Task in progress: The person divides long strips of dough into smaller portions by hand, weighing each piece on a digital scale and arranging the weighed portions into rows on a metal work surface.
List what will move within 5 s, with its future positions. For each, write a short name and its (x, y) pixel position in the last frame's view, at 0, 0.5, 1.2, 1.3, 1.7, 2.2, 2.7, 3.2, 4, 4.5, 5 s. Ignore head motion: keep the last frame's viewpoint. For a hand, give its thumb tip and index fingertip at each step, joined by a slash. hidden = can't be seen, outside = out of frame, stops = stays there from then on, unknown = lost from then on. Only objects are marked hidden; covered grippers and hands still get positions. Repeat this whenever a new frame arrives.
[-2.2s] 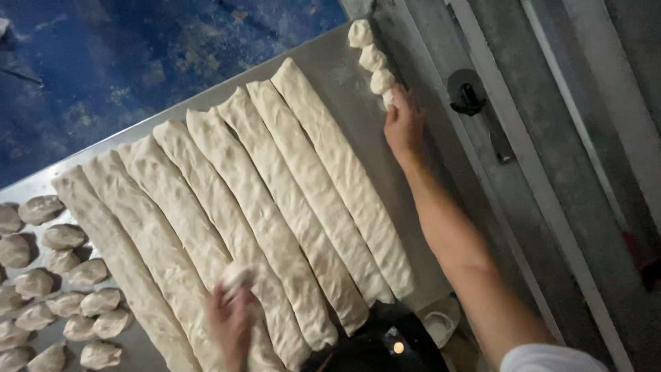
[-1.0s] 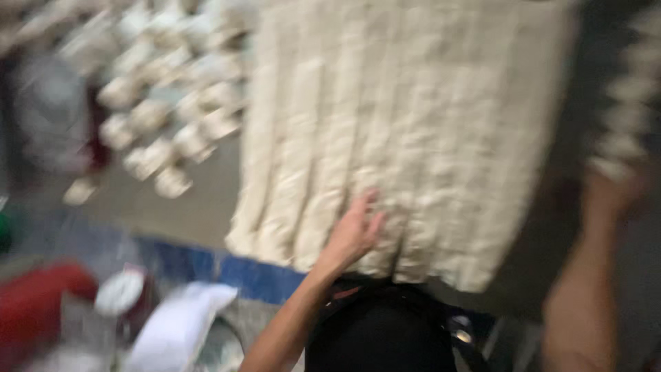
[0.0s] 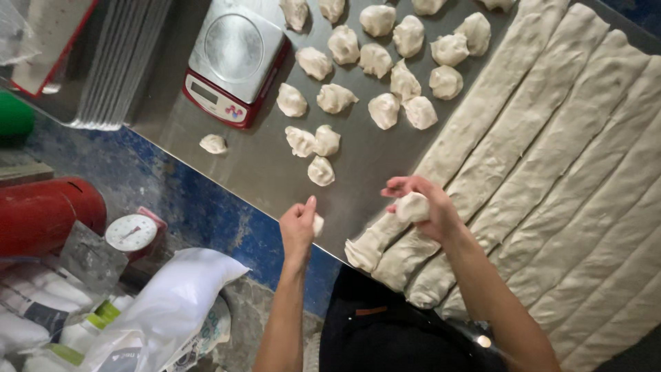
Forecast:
dough piece: (326, 139) (321, 142) outside outside outside outside stops
dough piece: (412, 208) hidden hidden hidden hidden (648, 310) stops
dough piece: (321, 170) (327, 227) (498, 243) (526, 264) (598, 339) outside hidden hidden hidden hidden hidden
dough piece: (316, 224) (335, 252) hidden hidden hidden outside (654, 324) hidden hidden hidden hidden
dough piece: (419, 112) (419, 112) (419, 112) (419, 112) (419, 112) (419, 112) (419, 112) (419, 112) (450, 169) hidden hidden
dough piece: (404, 81) (404, 81) (404, 81) (404, 81) (404, 81) (404, 81) (404, 81) (404, 81) (404, 81) (403, 85) (552, 287)
dough piece: (383, 110) (383, 110) (383, 110) (383, 110) (383, 110) (383, 110) (383, 110) (383, 110) (347, 188) (353, 141) (439, 226)
left hand: (314, 198)/(313, 208) (335, 233)/(327, 224) (505, 263)/(500, 240) (532, 284)/(530, 258) (610, 359)/(610, 336) outside (589, 325)/(593, 286) (435, 198)/(433, 182) (351, 157)/(344, 170) (353, 112)/(315, 101) (378, 116)/(362, 103)
right hand: (412, 181)/(403, 190) (322, 156)/(325, 133) outside outside outside outside (648, 321)/outside (606, 283)/(619, 281) (449, 158)/(451, 146) (397, 103)/(405, 70) (535, 298)/(555, 290)

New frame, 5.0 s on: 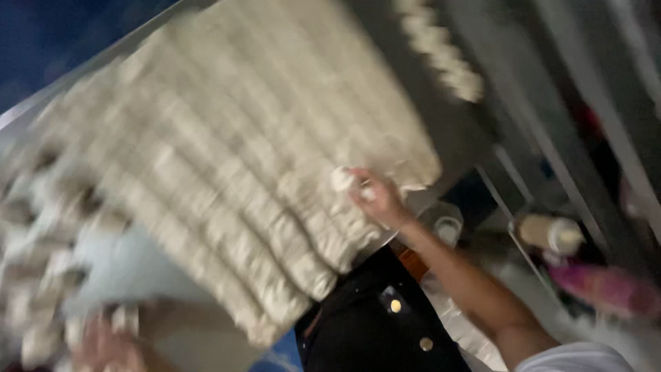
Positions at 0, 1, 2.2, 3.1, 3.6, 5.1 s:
dough piece: (344, 180) (484, 99) (484, 99) hidden hidden hidden
dough piece: (253, 268) (498, 140) hidden hidden hidden hidden
left hand: (122, 284)/(106, 292) (480, 156)/(466, 138) (428, 124)/(417, 139) (249, 146)/(214, 137) (243, 148)/(215, 140) (180, 215)/(170, 215)
right hand: (350, 197)/(350, 176) (486, 156)/(479, 141) (492, 115)/(504, 92) outside outside outside

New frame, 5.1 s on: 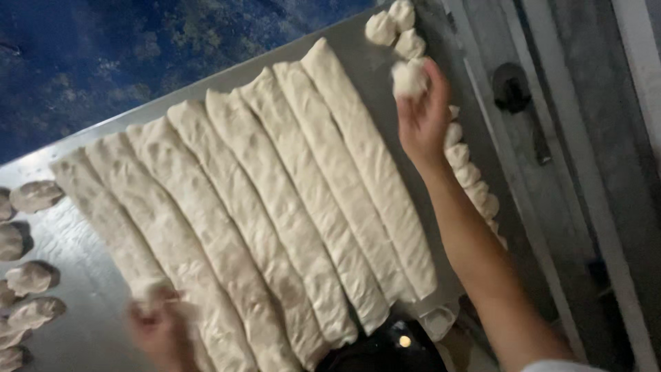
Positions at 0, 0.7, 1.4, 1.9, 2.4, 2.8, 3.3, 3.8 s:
dough piece: (409, 79) (388, 59) stops
dough piece: (151, 292) (406, 124) (399, 86) stops
dough piece: hidden hidden (419, 150) (394, 87) hidden hidden hidden hidden
dough piece: hidden hidden hidden hidden (6, 327) (6, 327) (3, 340) (365, 218)
dough piece: hidden hidden hidden hidden (10, 333) (62, 335) (55, 341) (371, 261)
left hand: (158, 289)/(150, 284) (391, 196)/(348, 169) (375, 200)/(359, 173) (198, 328)/(195, 318) outside outside outside outside/(54, 370)
right hand: (395, 102)/(419, 67) (411, 115)/(409, 109) (409, 155)/(406, 141) (391, 105)/(393, 95) (27, 341)/(5, 325) (29, 325)/(33, 318) (19, 336)/outside (362, 236)/(371, 215)

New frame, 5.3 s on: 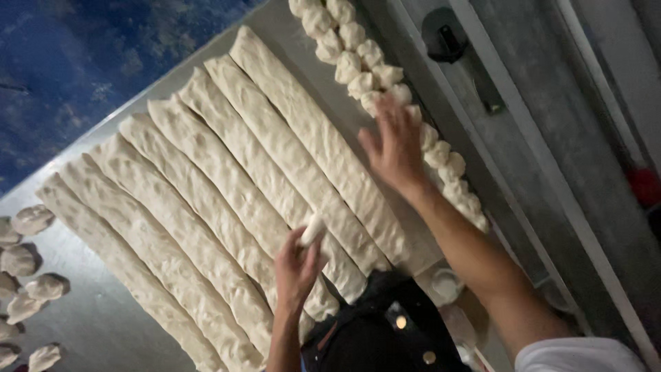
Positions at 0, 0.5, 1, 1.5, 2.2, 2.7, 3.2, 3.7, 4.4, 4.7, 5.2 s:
dough piece: (312, 230) hidden hidden hidden hidden hidden hidden (392, 139) stops
dough piece: (33, 211) (33, 211) (33, 211) (33, 211) (33, 211) (33, 211) (50, 230) (395, 190) (404, 158) stops
dough piece: hidden hidden hidden hidden (34, 285) (92, 256) (99, 242) (391, 218) (414, 171) stops
dough piece: (53, 344) (53, 344) (53, 344) (53, 344) (53, 344) (53, 344) (49, 345) (150, 305) (316, 240) (391, 229) (422, 191)
dough piece: hidden hidden hidden hidden (18, 298) outside (83, 348) (162, 317) (303, 261) (328, 253) (372, 239)
left hand: (318, 241)/(309, 224) (352, 247)/(343, 203) (285, 242)/(276, 210) (237, 272)/(242, 258) (33, 302)/(4, 300) (59, 367)/(75, 364) (51, 336)/(43, 343) (103, 309)/(94, 308) (322, 254)/(315, 241) (381, 265)/(379, 223) (387, 245)/(381, 228)
right hand: (363, 137)/(369, 112) (380, 137)/(389, 108) (311, 215)/(309, 194) (396, 133)/(404, 123) (38, 299)/(10, 294) (49, 247)/(62, 255) (52, 235)/(50, 214) (381, 202)/(404, 181) (411, 180)/(426, 159) (404, 223)/(412, 204) (413, 202)/(438, 183)

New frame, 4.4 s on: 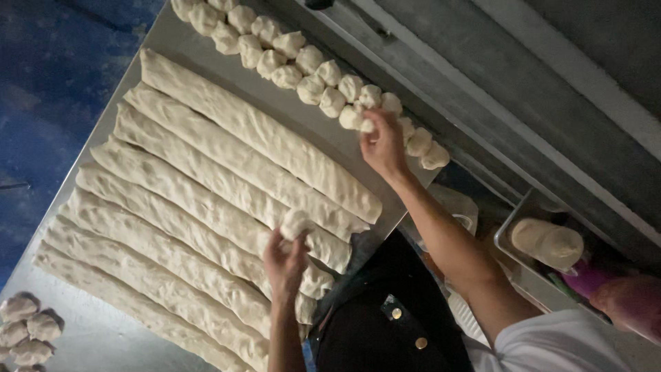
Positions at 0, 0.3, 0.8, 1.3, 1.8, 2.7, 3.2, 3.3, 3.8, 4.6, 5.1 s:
dough piece: (295, 223) (362, 188) (382, 142) (390, 145) stops
dough piece: (286, 246) (305, 230) (342, 200) (401, 156) hidden hidden hidden hidden hidden hidden hidden
dough piece: (20, 312) (20, 312) (20, 312) (20, 312) (20, 312) (16, 311) (135, 293) (201, 255) (405, 174) hidden hidden
dough piece: (47, 329) (47, 329) (47, 329) (47, 329) (47, 329) (66, 304) hidden hidden hidden (341, 168) (186, 39)
dough piece: (34, 356) (34, 356) (34, 356) (34, 356) (34, 356) (29, 343) hidden hidden hidden (170, 15) hidden
left hand: (301, 233)/(294, 224) (357, 224)/(344, 186) (353, 202)/(348, 190) (332, 209)/(328, 185) (168, 331)/(164, 315) (37, 342)/(18, 351) (74, 347)/(72, 350) unknown
right hand: (365, 133)/(369, 108) (368, 177)/(370, 156) (375, 154)/(390, 126) (400, 165)/(412, 148) (206, 224)/(202, 206) (41, 310)/(6, 295) (150, 307)/(144, 283) (212, 265)/(214, 248) (400, 180)/(415, 158) (343, 162)/(341, 141) (187, 40)/(175, 16)

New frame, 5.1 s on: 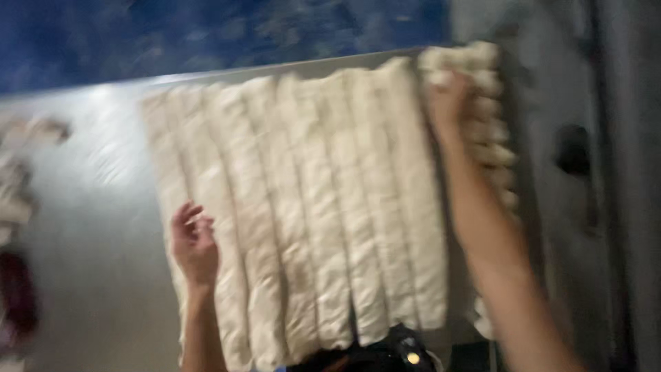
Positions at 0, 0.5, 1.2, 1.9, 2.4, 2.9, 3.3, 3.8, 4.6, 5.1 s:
dough piece: (30, 125) (30, 125) (30, 125) (205, 208) (447, 110) (460, 110) (460, 110) (460, 110) hidden hidden
dough piece: (50, 128) (50, 128) (92, 134) (215, 239) (341, 180) (456, 125) (470, 135) (470, 135) hidden hidden
dough piece: (25, 167) (25, 167) (25, 167) (64, 185) (218, 248) (361, 231) (439, 201) (463, 158) hidden hidden
dough piece: hidden hidden (42, 199) (140, 248) (232, 294) (365, 270) (403, 271) (421, 246) hidden hidden
left hand: (210, 208)/(196, 192) (44, 192)/(6, 188) (20, 183)/(39, 189) (39, 173)/(19, 176) (227, 276)/(213, 252) (365, 251)/(358, 230) (412, 251)/(401, 216) (406, 234)/(404, 225) (231, 273)/(236, 258) (14, 235)/(9, 226)
right hand: (438, 78)/(452, 59) (190, 122)/(185, 109) (67, 105)/(87, 107) (223, 215)/(221, 197) (435, 130)/(445, 99) (439, 130)/(457, 106) (452, 188)/(453, 178) (419, 244)/(419, 221) (397, 167)/(407, 153) (23, 166)/(18, 141)

